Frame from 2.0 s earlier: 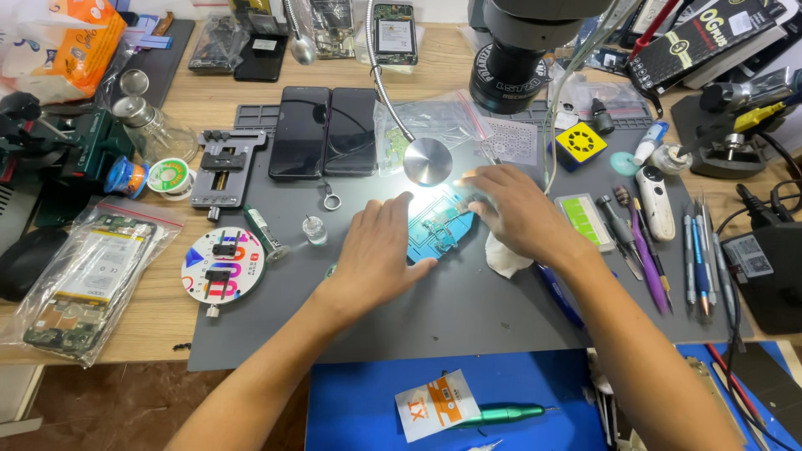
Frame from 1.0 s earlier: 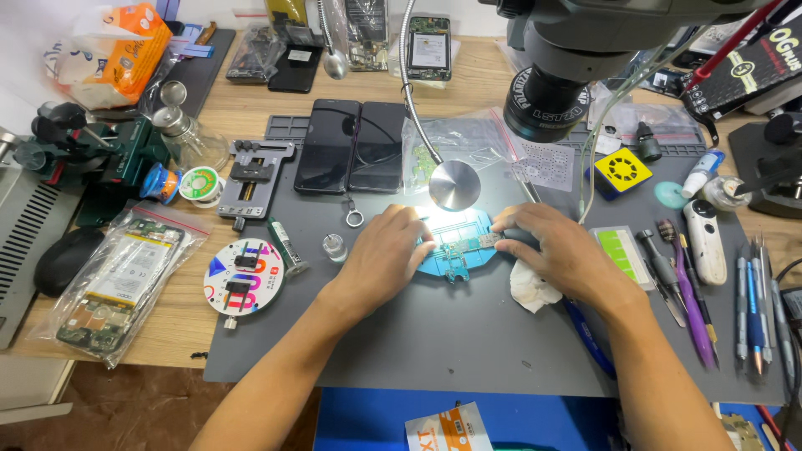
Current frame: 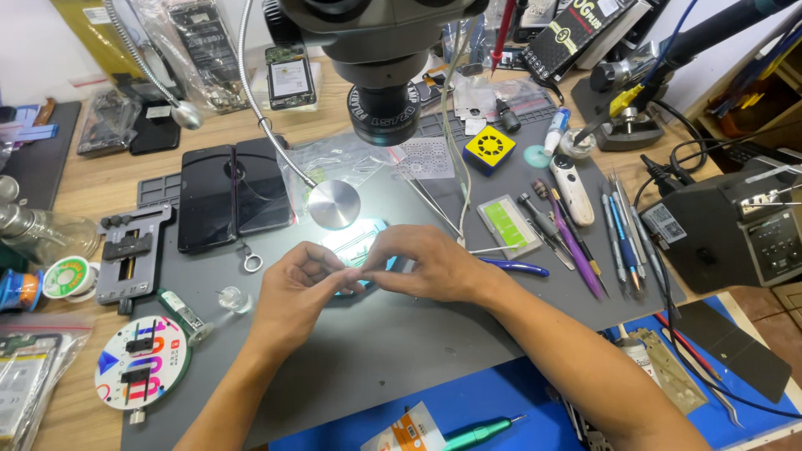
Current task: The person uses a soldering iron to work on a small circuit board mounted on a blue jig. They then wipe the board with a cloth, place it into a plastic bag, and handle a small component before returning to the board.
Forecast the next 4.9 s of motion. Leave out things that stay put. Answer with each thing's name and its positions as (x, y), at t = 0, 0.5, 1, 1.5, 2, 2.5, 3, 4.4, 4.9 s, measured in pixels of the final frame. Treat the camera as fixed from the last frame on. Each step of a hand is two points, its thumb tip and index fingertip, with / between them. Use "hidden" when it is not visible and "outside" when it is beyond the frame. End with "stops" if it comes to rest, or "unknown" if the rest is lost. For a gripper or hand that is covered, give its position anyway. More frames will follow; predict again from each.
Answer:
blue octagonal jig: (358, 252) (358, 252) (357, 254) (355, 260) (355, 260) (351, 259) (350, 261) (337, 269) (337, 269)
small teal circuit board: (357, 269) (352, 257) (350, 255) (354, 255) (350, 247) (350, 239) (350, 238) (350, 259) (351, 267)
left hand: (360, 274)/(343, 267) (326, 255)/(320, 251) (357, 286)/(317, 240) (355, 299)/(326, 256) (348, 298)/(324, 254) (341, 284)/(319, 249) (338, 280)/(317, 241) (312, 262)/(302, 284) (295, 254)/(295, 240)
right hand: (364, 274)/(363, 270) (395, 156)/(399, 158) (410, 182)/(406, 176) (382, 249)/(385, 234) (377, 237)/(379, 225) (380, 230)/(379, 220) (381, 229)/(379, 218) (373, 251)/(375, 238) (401, 189)/(393, 175)

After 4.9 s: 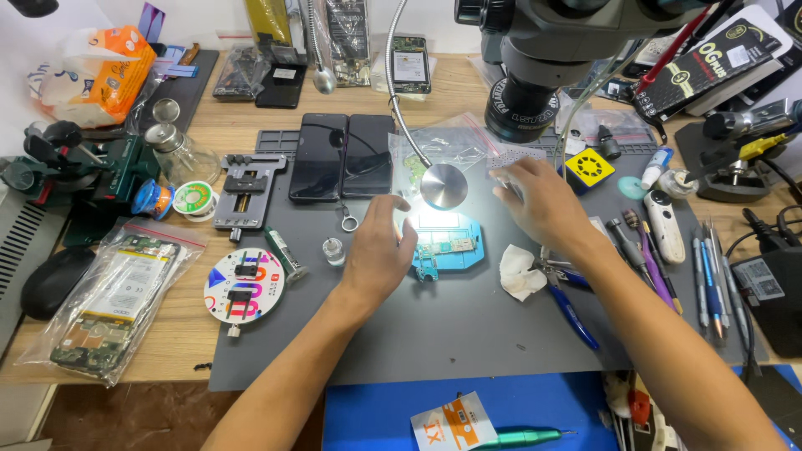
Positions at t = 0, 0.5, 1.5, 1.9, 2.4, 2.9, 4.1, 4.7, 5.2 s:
clear zip bag with circuit parts: (442, 150) (443, 164) (550, 249) (517, 271) (467, 315) (447, 320) (447, 326) (449, 325) (460, 326)
tiny black chip: hidden hidden hidden (522, 228) (474, 261) (452, 267) (454, 275) (461, 274) (546, 248)
left hand: (401, 224)/(406, 211) (392, 223)/(393, 197) (491, 294)/(495, 222) (454, 294)/(454, 256) (409, 313)/(409, 304) (384, 281)/(377, 265) (452, 277)/(454, 260) (454, 275)/(455, 249) (441, 281)/(453, 263)
right hand: (500, 189)/(493, 176) (490, 172)/(490, 171) (549, 186)/(554, 167) (546, 243)/(557, 198) (514, 261)/(529, 245) (496, 269)/(496, 268) (474, 281)/(466, 270) (468, 279)/(466, 267) (550, 254)/(551, 242)

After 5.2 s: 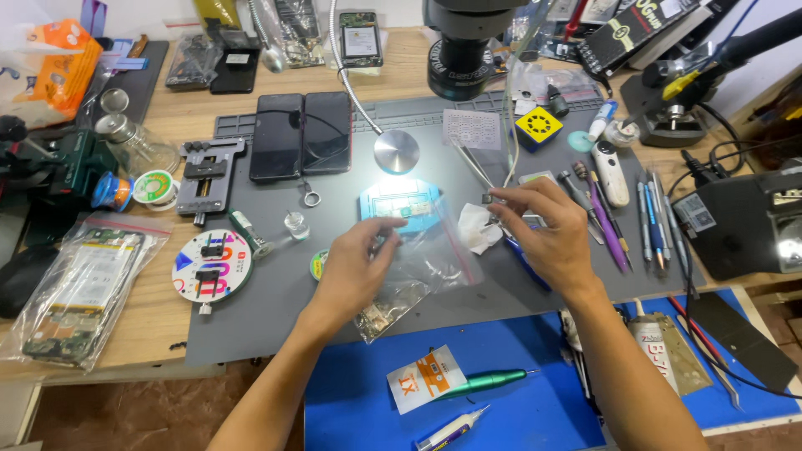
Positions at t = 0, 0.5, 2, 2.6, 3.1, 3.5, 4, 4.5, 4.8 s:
clear zip bag with circuit parts: (414, 278) (447, 291) (404, 260) stops
tiny black chip: (487, 198) (455, 188) (402, 198) (401, 196) (402, 198) (401, 199) (396, 187) hidden hidden
left hand: (395, 240)/(406, 223) (447, 266)/(454, 259) (394, 197)/(397, 196) (385, 192)/(389, 193) (395, 201)/(396, 192) (394, 204)/(394, 194) (373, 199)/(379, 193) (371, 205)/(390, 196) (370, 205)/(391, 202)
right hand: (492, 203)/(491, 191) (461, 193)/(459, 181) (409, 200)/(404, 185) (410, 200)/(403, 188) (411, 203)/(404, 189) (410, 201)/(403, 189) (411, 186)/(413, 179) stops

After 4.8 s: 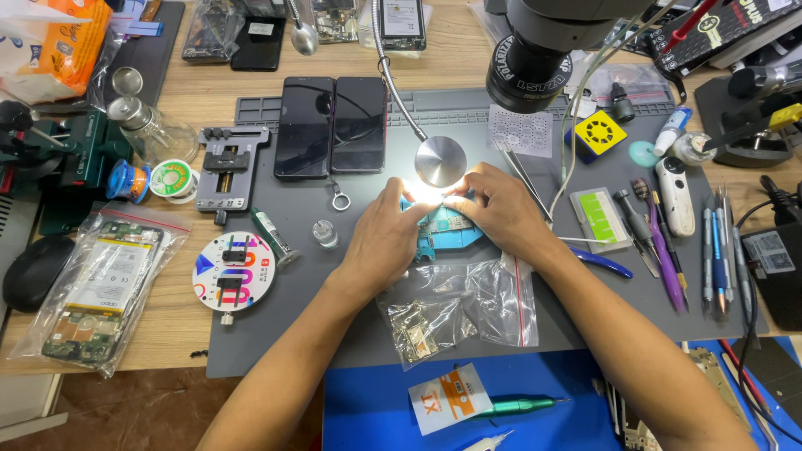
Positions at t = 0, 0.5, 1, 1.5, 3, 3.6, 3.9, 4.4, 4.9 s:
small teal circuit board: (441, 227) (441, 227) (441, 227) (441, 227) (441, 244) (439, 246) (439, 248) (444, 271) (445, 274)
left hand: (408, 215)/(431, 213) (405, 217)/(416, 210) (412, 218)/(421, 210) (414, 218)/(421, 210) (426, 282)/(424, 238) (423, 276)/(424, 234) (428, 284)/(426, 239) (434, 317)/(425, 261) (435, 273)/(418, 251)
right hand: (452, 201)/(456, 194) (457, 200)/(456, 193) (457, 198)/(455, 193) (456, 203)/(457, 196) (453, 209)/(452, 210) (454, 217)/(455, 214) (452, 220)/(455, 215) (456, 217)/(455, 215) (461, 209)/(459, 206)

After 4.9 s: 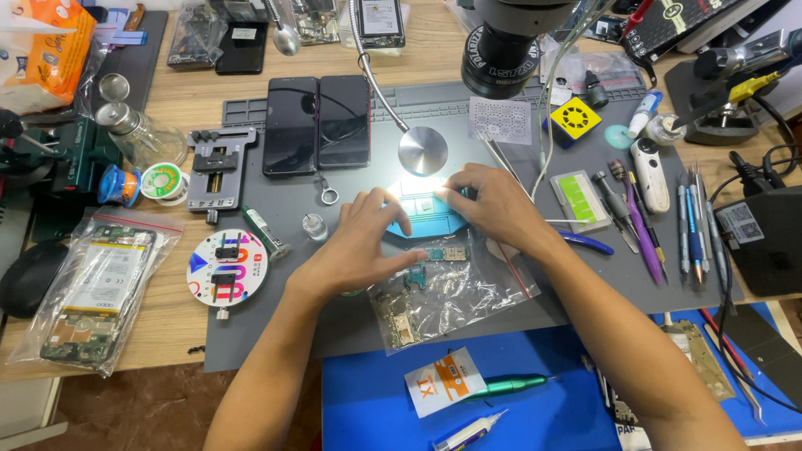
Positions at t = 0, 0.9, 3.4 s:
left hand: (422, 259)/(405, 238) (411, 223)/(422, 212) (422, 243)/(410, 193)

